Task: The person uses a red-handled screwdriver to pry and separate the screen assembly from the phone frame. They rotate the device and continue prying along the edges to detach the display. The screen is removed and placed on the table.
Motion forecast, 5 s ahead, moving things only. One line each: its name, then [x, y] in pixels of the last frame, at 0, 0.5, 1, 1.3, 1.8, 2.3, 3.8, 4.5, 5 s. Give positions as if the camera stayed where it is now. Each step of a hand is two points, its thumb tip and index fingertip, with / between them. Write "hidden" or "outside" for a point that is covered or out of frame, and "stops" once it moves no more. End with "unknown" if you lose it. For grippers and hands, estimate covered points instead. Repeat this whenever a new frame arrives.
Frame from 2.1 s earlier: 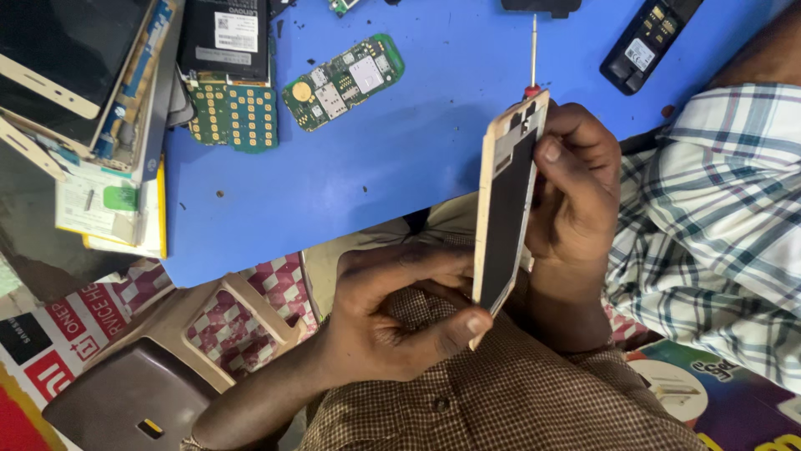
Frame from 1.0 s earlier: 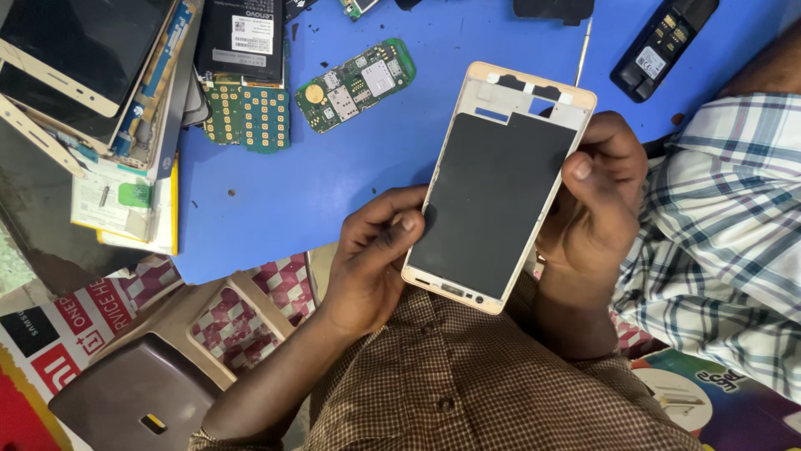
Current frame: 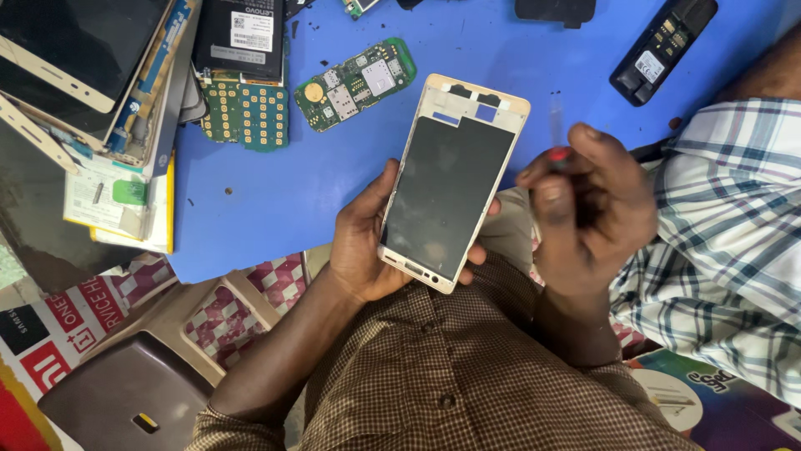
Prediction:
gold phone frame: [452, 183] [453, 177] [462, 173] [463, 176] [458, 169] [456, 166] [452, 163] [453, 169] [448, 163]
red-handled screwdriver: [558, 155] [452, 156] [444, 142] [446, 146] [440, 152] [443, 139] [435, 133] [504, 210] [432, 174]
left hand: [384, 161]/[470, 162] [383, 161]/[467, 168] [390, 163]/[456, 165] [392, 168]/[449, 161] [387, 161]/[451, 171] [387, 160]/[454, 171] [388, 160]/[439, 163] stops
right hand: [552, 185]/[581, 141] [489, 196]/[474, 162] [489, 195]/[465, 148] [488, 198]/[463, 148] [478, 194]/[450, 153] [476, 186]/[460, 140] [471, 198]/[451, 142] [471, 209]/[453, 161] [469, 213]/[448, 178]

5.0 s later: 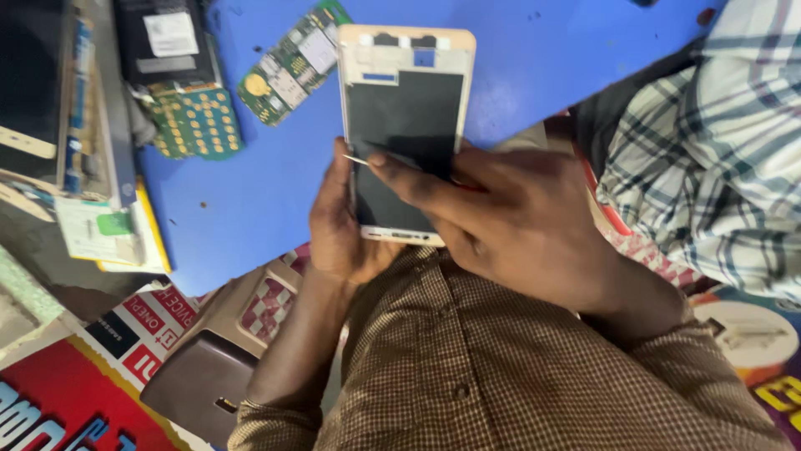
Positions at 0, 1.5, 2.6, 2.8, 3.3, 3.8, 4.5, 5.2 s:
red-handled screwdriver: [363, 162] [459, 187] [454, 197] [460, 192] [462, 186] [462, 189] [361, 142] [369, 99]
left hand: [331, 149]/[397, 143] [336, 144]/[394, 146] [334, 135]/[420, 120] [337, 134]/[419, 120] [331, 137]/[398, 126] [330, 137]/[392, 128] [329, 142]/[389, 142] [338, 153]/[407, 131]
right hand: [424, 190]/[376, 162] [437, 198]/[380, 154] [429, 205]/[376, 169] [430, 196]/[381, 164] [430, 192]/[383, 151] [436, 191]/[382, 161] [432, 172]/[387, 151] [436, 142]/[389, 103]

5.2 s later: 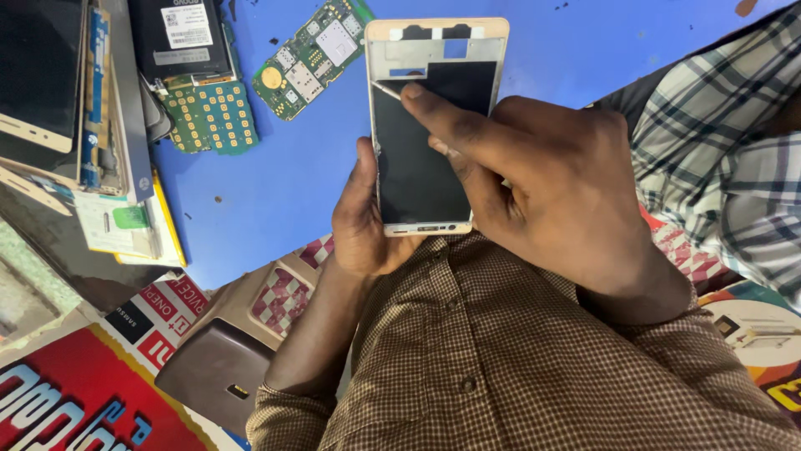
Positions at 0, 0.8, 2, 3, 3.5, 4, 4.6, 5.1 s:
gold phone frame: [433, 128] [430, 126] [429, 125] [429, 122] [434, 115] [430, 107] [427, 109] [543, 83]
red-handled screwdriver: [396, 94] [394, 116] [390, 156] [391, 153] [475, 185] [404, 193] [456, 233] outside
left hand: [357, 147]/[427, 127] [356, 142]/[424, 138] [352, 137]/[417, 129] [350, 141]/[425, 125] [357, 152]/[428, 136] [362, 147]/[433, 167] [335, 141]/[400, 85] [423, 155]/[528, 75]
right hand: [460, 139]/[416, 99] [461, 150]/[415, 123] [454, 188]/[408, 160] [434, 177]/[404, 152] [429, 174]/[440, 150] [403, 163]/[393, 136] [421, 198]/[426, 180] [601, 25]/outside

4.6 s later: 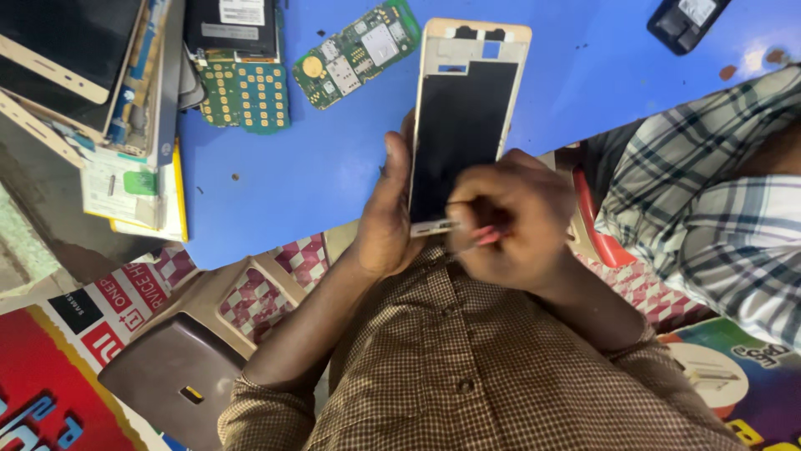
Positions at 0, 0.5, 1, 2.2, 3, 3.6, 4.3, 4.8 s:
gold phone frame: [466, 128] [586, 117] [532, 98] [269, 58] [260, 51] [247, 29] [275, 48] [291, 46]
red-handled screwdriver: [484, 236] [733, 75] [647, 148] outside outside outside outside outside
left hand: [384, 140]/[441, 105] [466, 163]/[580, 107] [299, 21]/outside outside outside [310, 68]/outside outside outside
right hand: [456, 201]/[467, 184] [638, 80]/[733, 13] [567, 144]/[579, 156] outside outside outside outside outside

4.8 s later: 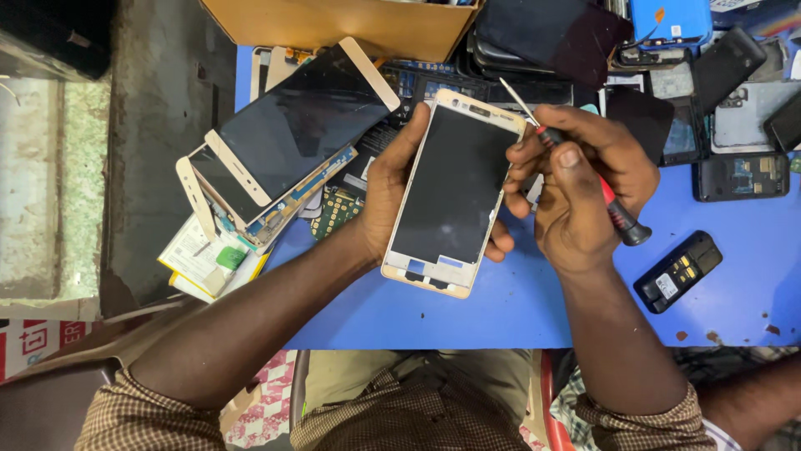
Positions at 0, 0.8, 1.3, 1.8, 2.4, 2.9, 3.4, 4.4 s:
red-handled screwdriver: [588, 173] [582, 174] [569, 208] [508, 225] [504, 217] [523, 204] [548, 189] [533, 182]
left hand: [410, 102]/[512, 154] [417, 105]/[508, 168] [432, 112]/[520, 182] [421, 115]/[509, 180] [420, 107]/[506, 164] [424, 109]/[506, 159] [420, 106]/[508, 161] [419, 111]/[501, 167]
right hand: [573, 148]/[549, 124] [561, 147]/[541, 128] [533, 188]/[548, 168] [476, 209]/[479, 201] [475, 194]/[486, 197] [492, 170]/[498, 168] [512, 157]/[526, 152] [507, 156]/[519, 151]

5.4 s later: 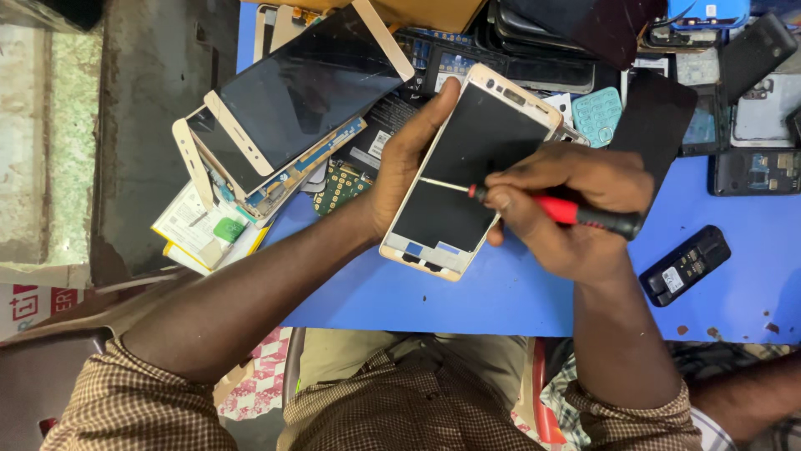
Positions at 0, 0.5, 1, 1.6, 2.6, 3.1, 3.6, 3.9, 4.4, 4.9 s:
gold phone frame: [471, 173] [465, 169] [466, 165] [479, 172] [484, 161] [487, 167] [482, 163] [476, 162] stops
red-handled screwdriver: [538, 205] [499, 260] [500, 255] [591, 174] [647, 164] [628, 171] [604, 173] [601, 170] stops
left hand: [438, 83]/[518, 133] [441, 86]/[506, 124] [447, 74]/[513, 123] [459, 86]/[538, 131] [468, 121]/[516, 114] [481, 134]/[518, 116] [479, 117]/[512, 122] [471, 109]/[507, 115] [471, 108]/[504, 115] [470, 99]/[501, 114]
right hand: [503, 185]/[504, 178] [455, 263]/[456, 241] [456, 255]/[461, 236] [541, 138]/[556, 137] [618, 121]/[628, 127] [596, 124]/[613, 138] [574, 129]/[591, 139] [568, 127]/[588, 140] [566, 125]/[585, 141] [576, 124]/[588, 136]

